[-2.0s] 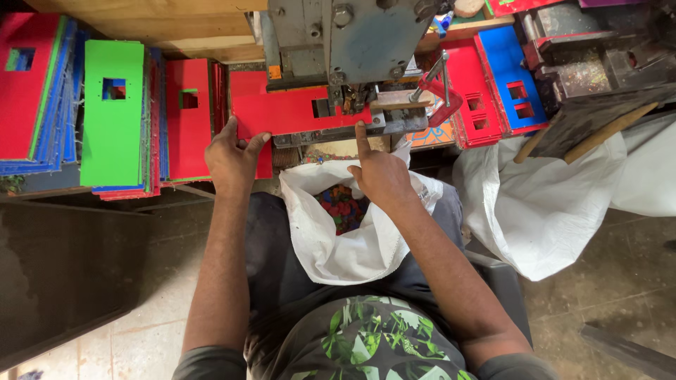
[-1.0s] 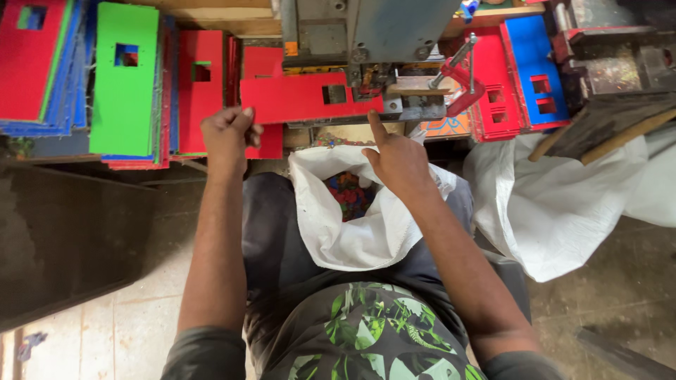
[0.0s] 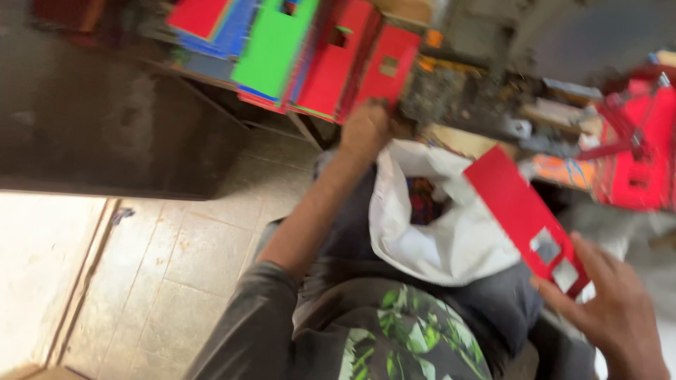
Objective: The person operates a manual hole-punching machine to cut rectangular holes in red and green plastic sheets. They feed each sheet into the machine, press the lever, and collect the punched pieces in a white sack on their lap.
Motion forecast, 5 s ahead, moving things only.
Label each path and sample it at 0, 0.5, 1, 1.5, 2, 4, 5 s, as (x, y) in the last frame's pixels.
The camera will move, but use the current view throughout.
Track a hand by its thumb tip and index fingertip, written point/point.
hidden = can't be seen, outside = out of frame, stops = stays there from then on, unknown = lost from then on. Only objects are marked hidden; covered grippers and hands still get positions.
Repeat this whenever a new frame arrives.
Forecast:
red plastic sheet: (526, 222) (293, 200) outside outside outside hidden outside
red plastic sheet: (383, 79) (383, 79) (411, 120) (421, 112) (418, 116) (375, 219) (412, 188)
left hand: (388, 119)/(384, 108) (209, 211)/(209, 216) outside outside outside (57, 262)/(60, 257) outside
right hand: (538, 284)/(577, 237) (413, 196)/(419, 147) (406, 173)/(416, 145) (420, 163)/(430, 128) (422, 157)/(429, 141) (398, 256)/(393, 236) (395, 228)/(367, 220)

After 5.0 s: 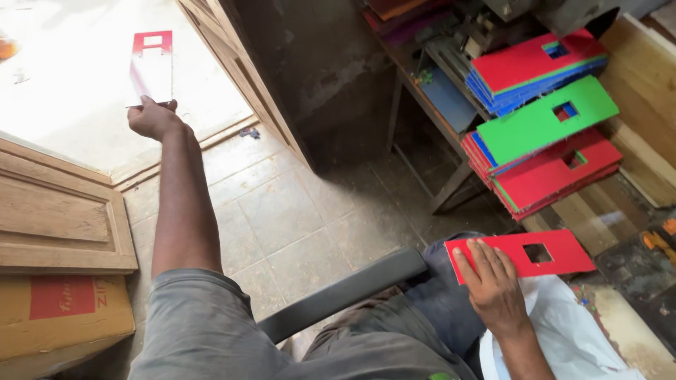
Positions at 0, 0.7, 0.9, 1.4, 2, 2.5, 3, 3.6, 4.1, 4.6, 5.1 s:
red plastic sheet: (152, 69) (152, 59) (157, 56) (152, 51) (137, 48) (137, 51) (115, 46) (104, 29) (89, 18) hidden hidden
red plastic sheet: (520, 256) (529, 257) (533, 257) (542, 256) (546, 260) (546, 263) (543, 261) (542, 260) (542, 256) (529, 253) (501, 264)
left hand: (141, 99)/(150, 99) (138, 101)/(145, 96) (140, 100)/(147, 94) (141, 99)/(147, 94) (129, 93)/(128, 86) (127, 96)/(126, 89) (104, 88)/(108, 85) (83, 73)/(95, 67) (67, 60)/(75, 48) (303, 108)/(305, 94) (460, 303)/(427, 278)
right hand: (475, 275)/(460, 249) (511, 268)/(510, 249) (526, 272)/(521, 250) (539, 281)/(536, 260) (538, 278)/(543, 269) (540, 285)/(540, 269) (534, 283)/(542, 269) (530, 282)/(539, 270) (532, 281)/(538, 269) (540, 282)/(531, 257) (477, 301)/(475, 290)

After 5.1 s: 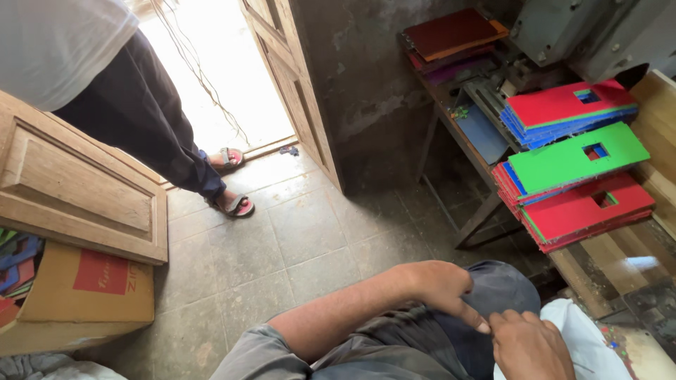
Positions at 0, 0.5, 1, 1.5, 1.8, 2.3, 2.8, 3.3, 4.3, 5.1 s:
red plastic sheet: hidden hidden hidden hidden (196, 97) (532, 222) outside outside stops
red plastic sheet: (527, 299) (496, 307) (476, 297) (400, 226) (484, 243) (474, 193) (575, 228) (607, 232) (656, 235) outside
left hand: (482, 333)/(448, 304) (457, 306)/(443, 293) (421, 279)/(420, 271) (384, 229)/(390, 225) (424, 244)/(429, 231) (394, 219)/(404, 191) (508, 224)/(532, 189) (535, 215)/(574, 181) (590, 198)/(603, 169) (634, 236)/(644, 201)
right hand: (498, 336)/(496, 324) (511, 329)/(510, 300) (494, 308)/(495, 284) (327, 173)/(362, 66) (253, 211)/(299, 77) (484, 341)/(584, 297) outside outside (655, 316)/outside (632, 335)/outside

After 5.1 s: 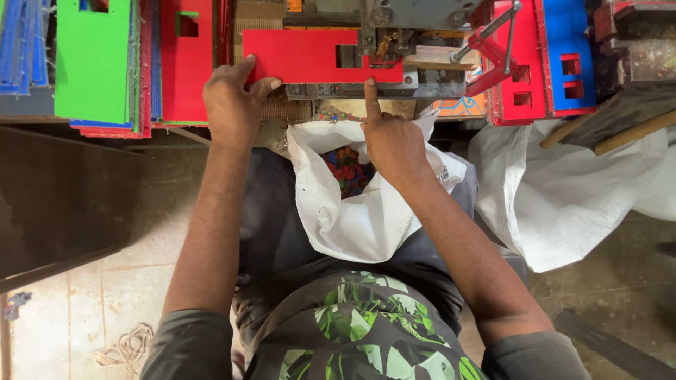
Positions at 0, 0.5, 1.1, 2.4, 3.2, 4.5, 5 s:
red plastic sheet: (321, 57) (324, 59) (322, 58) (292, 125) (511, 53) (489, 64) (489, 64)
red plastic sheet: (187, 47) (187, 47) (187, 47) (187, 47) (186, 64) (275, 86) (288, 63)
left hand: (282, 83)/(250, 56) (282, 83)/(250, 56) (278, 84)/(247, 53) (215, 116)/(222, 118) (230, 119)/(176, 104) (228, 134)/(213, 78) (239, 96)/(212, 51)
right hand: (364, 128)/(376, 81) (362, 128)/(379, 81) (358, 130)/(377, 81) (341, 169)/(354, 148) (493, 104)/(521, 99) (339, 122)/(340, 93) (347, 119)/(352, 85)

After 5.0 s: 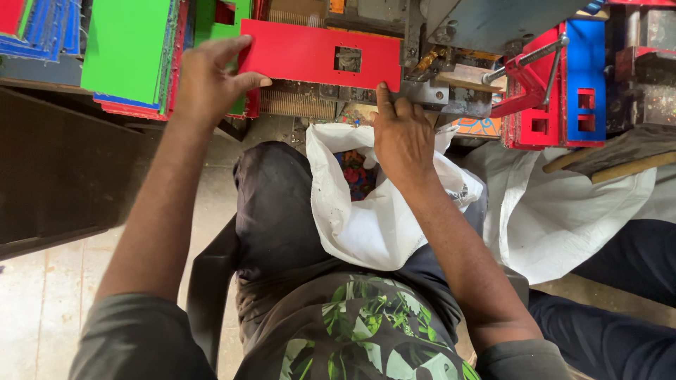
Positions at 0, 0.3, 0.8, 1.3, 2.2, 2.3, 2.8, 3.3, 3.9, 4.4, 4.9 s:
red plastic sheet: (320, 56) (338, 54) (347, 54) (347, 50) (343, 50) (343, 51) (343, 51) (335, 70) (482, 209) (552, 98) (531, 70)
green plastic sheet: (219, 34) (219, 34) (219, 34) (219, 34) (219, 34) (219, 34) (219, 34) (219, 34) (226, 41) (211, 35) (209, 52)
left hand: (268, 83)/(247, 34) (288, 78)/(265, 36) (296, 78)/(272, 38) (303, 77)/(276, 37) (281, 47)/(283, 53) (281, 46)/(285, 55) (280, 46)/(283, 56) (272, 66)/(273, 77) (260, 102)/(217, 86) (238, 108)/(180, 95) (232, 124)/(187, 112)
right hand: (373, 117)/(383, 85) (384, 113)/(399, 81) (387, 122)/(406, 79) (389, 121)/(413, 77) (386, 125)/(409, 79) (386, 124)/(410, 79) (387, 119)/(407, 82) (387, 129)/(399, 101) (501, 270)/(517, 224) (527, 150)/(556, 137) (501, 109)/(522, 99)

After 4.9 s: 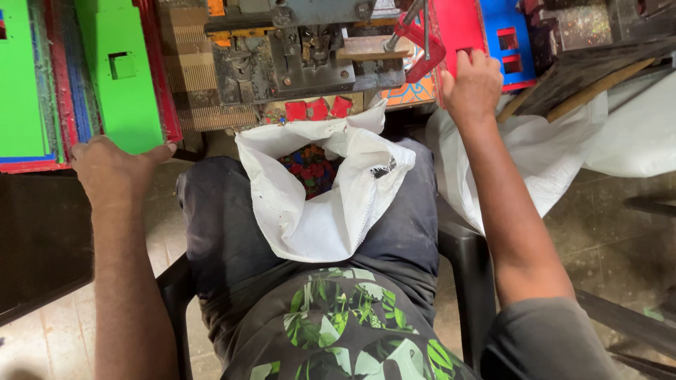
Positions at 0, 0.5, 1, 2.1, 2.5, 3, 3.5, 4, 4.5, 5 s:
green plastic sheet: (127, 84) (179, 104) (220, 83) (264, 60) (281, 68) (286, 90) (267, 75) (257, 69) (246, 91) (338, 197)
left hand: (168, 151)/(119, 149) (165, 196)/(117, 144) (167, 141)/(150, 69) (215, 97)/(184, 60) (241, 100)/(220, 76) (265, 107)/(251, 85) (232, 110)/(202, 83) (191, 85)/(184, 74) (178, 100)/(184, 103) (207, 151)/(184, 150)
right hand: (442, 77)/(459, 62) (490, 58)/(492, 61) (302, 114)/(295, 86) (335, 121)/(350, 73) (356, 129)/(360, 89) (358, 134)/(362, 97) (347, 135)/(351, 88) (332, 134)/(349, 85) (323, 143)/(327, 105) (400, 240)/(407, 187)

